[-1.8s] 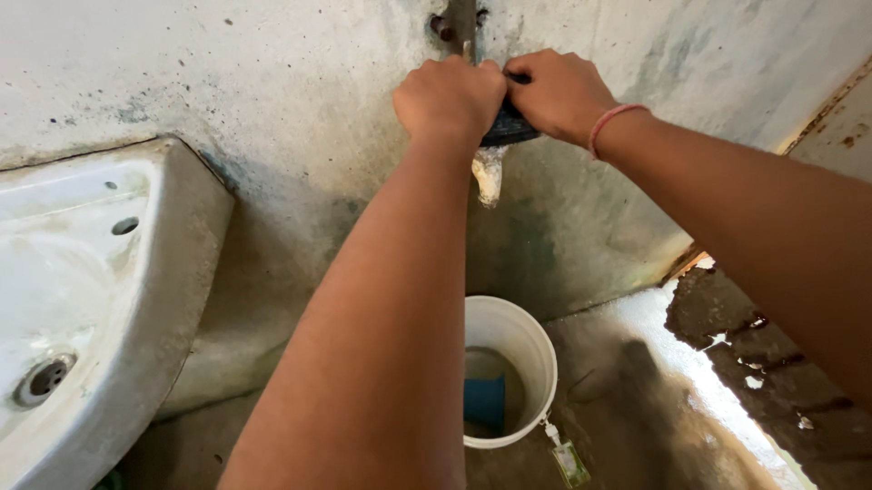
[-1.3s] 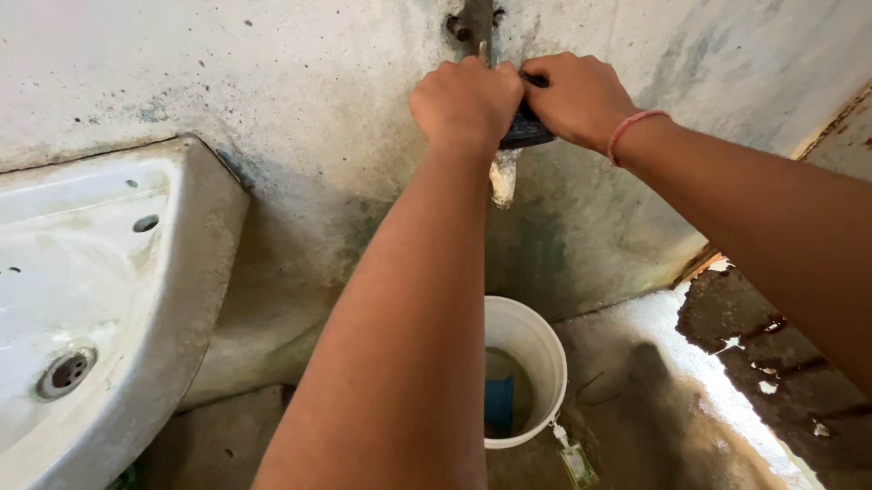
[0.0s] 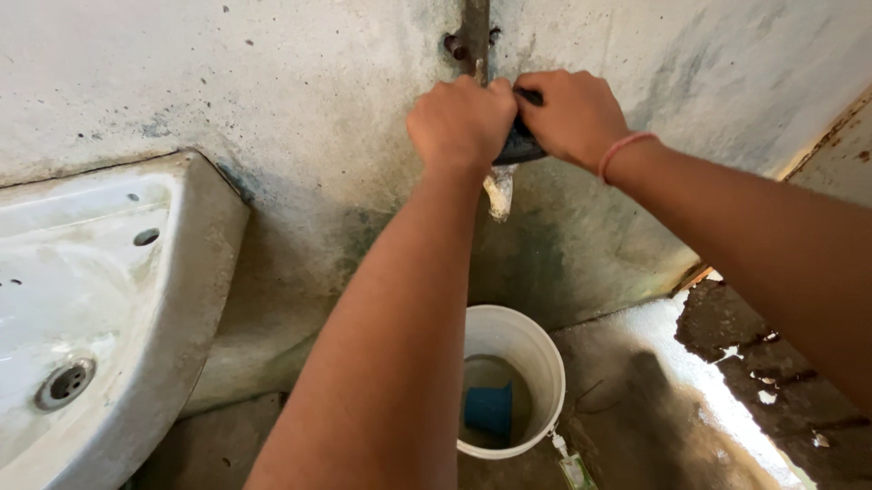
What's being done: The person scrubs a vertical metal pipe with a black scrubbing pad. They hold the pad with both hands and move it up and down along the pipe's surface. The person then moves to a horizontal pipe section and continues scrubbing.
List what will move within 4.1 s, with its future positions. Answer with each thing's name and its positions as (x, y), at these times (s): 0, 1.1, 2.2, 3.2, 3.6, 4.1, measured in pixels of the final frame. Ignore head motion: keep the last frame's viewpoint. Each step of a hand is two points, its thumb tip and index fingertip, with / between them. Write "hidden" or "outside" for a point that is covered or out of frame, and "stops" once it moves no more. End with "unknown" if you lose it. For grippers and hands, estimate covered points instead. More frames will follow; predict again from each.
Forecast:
black scrub brush: (512, 132) (519, 139) (505, 111) (508, 108) (515, 112) (516, 110)
left hand: (491, 78)/(471, 109) (497, 101)/(478, 117) (484, 79)/(465, 83) (467, 80)/(474, 94) (474, 65)/(470, 97) (472, 81)/(474, 101)
right hand: (518, 99)/(519, 107) (516, 109)/(525, 102) (509, 85)/(521, 100) (503, 89)/(546, 95) (505, 89)/(536, 106) (502, 87)/(539, 97)

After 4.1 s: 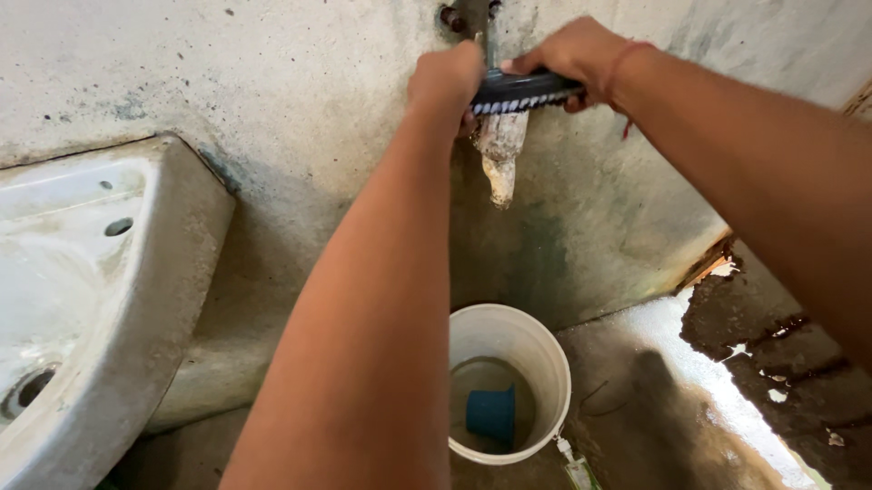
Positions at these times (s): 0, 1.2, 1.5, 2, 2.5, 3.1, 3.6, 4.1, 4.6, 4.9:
black scrub brush: (515, 90) (511, 94) (503, 91) (504, 92) (509, 95) (500, 93) (498, 50) (482, 39) (470, 6) (463, 8)
left hand: (468, 59)/(470, 82) (471, 55)/(453, 66) (464, 60)/(454, 76) (467, 56)/(454, 68) (476, 52)/(449, 58) (469, 60)/(452, 74) (469, 14)/(436, 22) (464, 4)/outside outside outside
right hand: (500, 66)/(541, 75) (504, 61)/(538, 94) (503, 62)/(537, 85) (506, 64)/(535, 93) (511, 61)/(539, 94) (510, 65)/(540, 95) (511, 19)/(545, 10) (504, 13)/(543, 1) outside (493, 2)/outside

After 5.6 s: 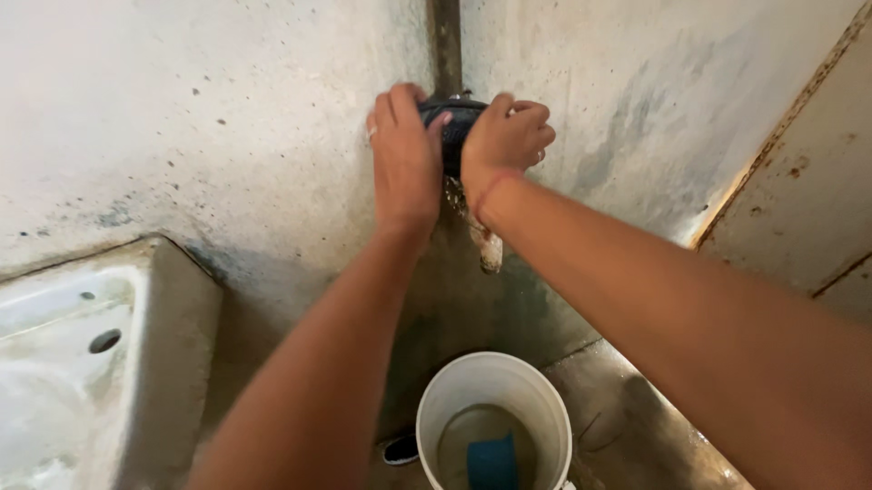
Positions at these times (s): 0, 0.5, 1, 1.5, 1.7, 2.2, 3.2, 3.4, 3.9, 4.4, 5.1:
black scrub brush: (456, 131) (449, 153) (471, 154) (462, 147) (459, 151) (459, 153) (454, 154) (460, 152) (456, 150) (455, 152) (436, 172)
left hand: (445, 116)/(419, 90) (454, 150)/(415, 152) (456, 143)/(431, 151) (429, 148)/(404, 170) (418, 137)/(398, 160) (418, 142)/(395, 152) (409, 156)/(395, 186) (421, 131)/(391, 152) (413, 138)/(394, 157) (413, 143)/(399, 166) (425, 150)/(394, 169)
right hand: (508, 99)/(517, 111) (475, 117)/(486, 131) (499, 122)/(501, 138) (474, 114)/(484, 132) (484, 124)/(484, 141) (481, 114)/(481, 140) (467, 116)/(490, 133) (492, 115)/(503, 142) (485, 122)/(492, 146) (486, 124)/(495, 142) (448, 139)/(475, 150)

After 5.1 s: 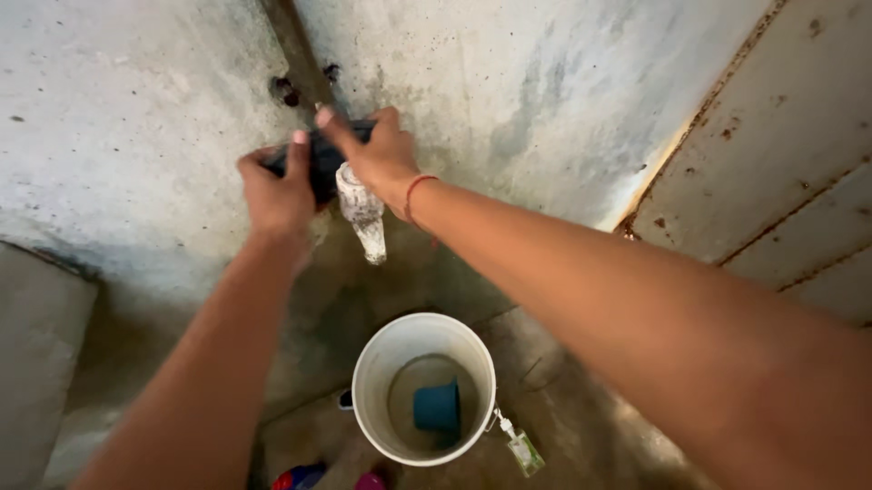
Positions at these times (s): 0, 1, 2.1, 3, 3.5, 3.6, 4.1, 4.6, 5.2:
black scrub brush: (322, 157) (351, 149) (358, 155) (355, 158) (355, 147) (331, 145) (337, 222) (335, 235) (322, 184)
left hand: (301, 135)/(277, 152) (368, 140)/(320, 127) (391, 171)/(324, 117) (394, 201)/(318, 127) (374, 191)/(301, 143) (352, 163)/(300, 164) (313, 182)/(340, 183) (327, 198)/(329, 195) (337, 181)/(305, 157)
right hand: (326, 123)/(370, 130) (372, 130)/(393, 113) (367, 142)/(384, 118) (367, 142)/(386, 118) (357, 127)/(361, 151) (348, 125)/(335, 157) (356, 193)/(356, 152) (362, 206)/(356, 152) (342, 196)/(359, 146)

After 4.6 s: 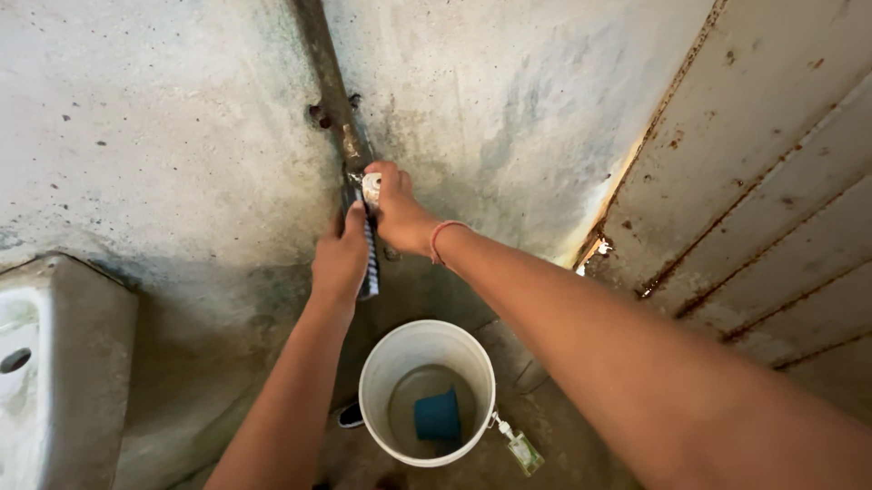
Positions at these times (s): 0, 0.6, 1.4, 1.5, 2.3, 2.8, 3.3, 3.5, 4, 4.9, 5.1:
black scrub brush: (361, 238) (355, 193) (370, 180) stops
left hand: (356, 206)/(352, 206) (371, 190)/(337, 173) (408, 194)/(372, 161) (412, 191)/(377, 154) (416, 181)/(372, 153) (415, 181)/(380, 151) (415, 183)/(374, 150) (412, 178)/(373, 153) (413, 180)/(373, 150) (411, 177)/(366, 146) (412, 182)/(372, 155)
right hand: (378, 214)/(371, 168) (363, 206)/(375, 163) (367, 207)/(373, 176) (381, 201)/(380, 176) (366, 206)/(374, 187) (362, 231)/(355, 211) (360, 234)/(362, 207) (361, 228)/(360, 207) (379, 195)/(362, 193) (361, 231)/(365, 210) (365, 217)/(363, 204)

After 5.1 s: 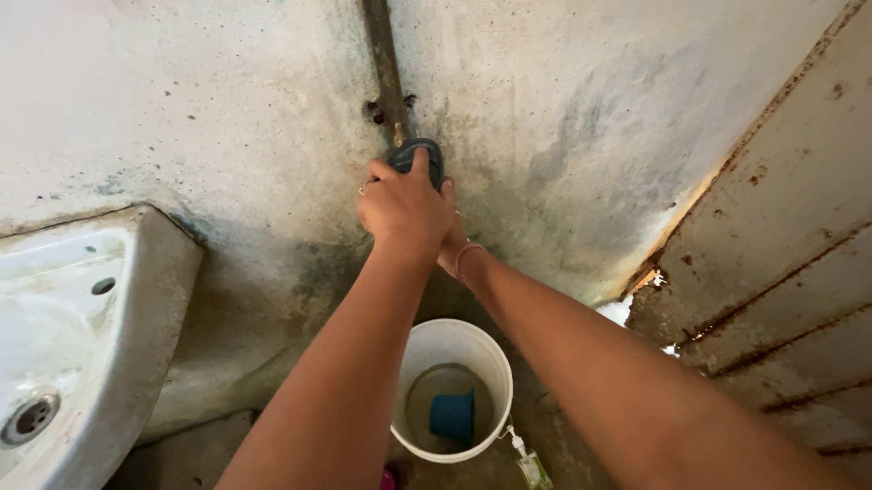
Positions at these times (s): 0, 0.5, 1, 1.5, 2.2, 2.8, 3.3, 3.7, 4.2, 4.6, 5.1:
black scrub brush: (414, 176) (413, 177) (411, 174) (411, 174) (414, 176) (417, 180) (413, 171) (390, 86) outside outside outside
left hand: (448, 186)/(415, 156) (447, 187)/(414, 154) (447, 183)/(414, 150) (445, 181)/(414, 147) (449, 188)/(419, 150) (449, 194)/(420, 160) (448, 187)/(417, 148) (426, 120)/(404, 58) outside unknown
right hand: (404, 212)/(405, 200) (404, 222)/(420, 203) (394, 229)/(403, 200) (396, 227)/(405, 203) (403, 219)/(406, 199) (397, 231)/(391, 203) (397, 230)/(408, 195) (410, 130)/(400, 125) outside outside outside

